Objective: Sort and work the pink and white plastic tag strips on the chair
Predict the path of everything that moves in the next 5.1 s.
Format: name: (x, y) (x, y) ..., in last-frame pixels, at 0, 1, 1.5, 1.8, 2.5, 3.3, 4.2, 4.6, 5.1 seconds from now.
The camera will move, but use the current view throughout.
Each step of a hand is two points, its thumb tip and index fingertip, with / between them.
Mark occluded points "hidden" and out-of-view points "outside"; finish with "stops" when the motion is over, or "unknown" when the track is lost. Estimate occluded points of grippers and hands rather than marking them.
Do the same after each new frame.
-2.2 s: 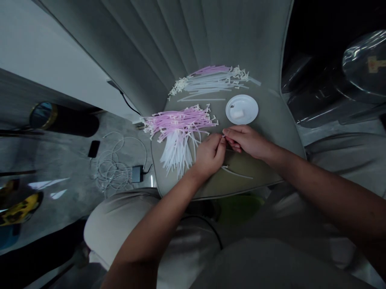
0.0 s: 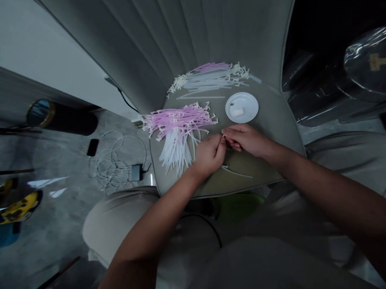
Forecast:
small white plastic connector: (224, 136) (224, 135) (223, 136) (224, 135) (225, 137) (225, 137) (224, 137) (226, 134) (234, 122)
right hand: (220, 131)/(231, 143) (220, 131)/(232, 142) (220, 132)/(233, 143) (222, 131)/(233, 142) (221, 133)/(234, 143) (221, 133)/(234, 143) (221, 134)/(233, 145) (221, 128)/(233, 141) (229, 119)/(240, 138)

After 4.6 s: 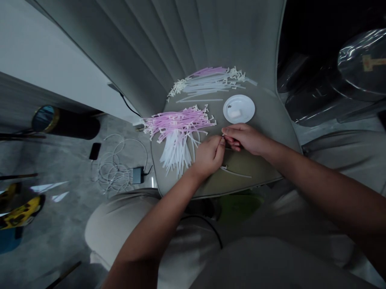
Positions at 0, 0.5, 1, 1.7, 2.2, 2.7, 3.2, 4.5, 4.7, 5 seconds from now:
pale pink plastic strip: (223, 168) (218, 172) (184, 205) (198, 177) (197, 166) hidden hidden hidden hidden hidden
small white plastic connector: (224, 135) (230, 123) (226, 137) (250, 148) hidden hidden hidden hidden hidden hidden
right hand: (219, 129)/(231, 141) (226, 121)/(237, 138) (222, 135)/(234, 150) (249, 149)/(255, 167) unknown

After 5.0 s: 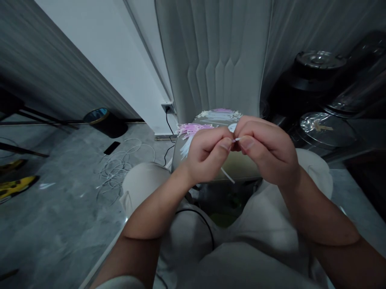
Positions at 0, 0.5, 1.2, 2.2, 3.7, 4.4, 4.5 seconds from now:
pale pink plastic strip: (217, 158) (217, 158) (219, 159) (219, 159) (222, 150) (223, 146) (223, 146)
small white plastic connector: (237, 140) (235, 139) (235, 139) (235, 139) (245, 129) (249, 136) (250, 136)
left hand: (233, 143)/(227, 156) (232, 139)/(226, 153) (232, 139)/(226, 153) (232, 139)/(228, 153) (245, 136)/(241, 131) (244, 144)/(242, 142) (246, 143)/(244, 141)
right hand: (240, 142)/(246, 157) (238, 143)/(244, 157) (237, 142)/(245, 155) (238, 142)/(246, 156) (250, 125)/(255, 148) (252, 137)/(260, 160) (253, 134)/(260, 159)

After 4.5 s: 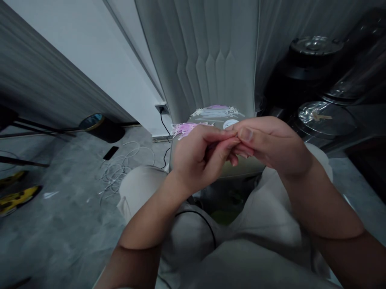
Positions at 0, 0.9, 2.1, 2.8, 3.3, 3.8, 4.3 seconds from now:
pale pink plastic strip: (209, 147) (216, 144) (217, 156) (205, 161) (202, 158) (207, 157) (213, 155)
small white plastic connector: (236, 135) (238, 127) (232, 146) (229, 126) (229, 128) (235, 121) (231, 126)
left hand: (234, 142)/(232, 140) (233, 129)/(237, 119) (228, 150)/(231, 148) (212, 147)/(217, 150) (209, 144)/(215, 147) (216, 144)/(220, 146) (221, 140)/(224, 144)
right hand: (239, 132)/(250, 158) (240, 122)/(245, 145) (233, 144)/(232, 146) (229, 127)/(231, 128) (229, 130)/(231, 131) (236, 121)/(236, 121) (232, 127)/(231, 128)

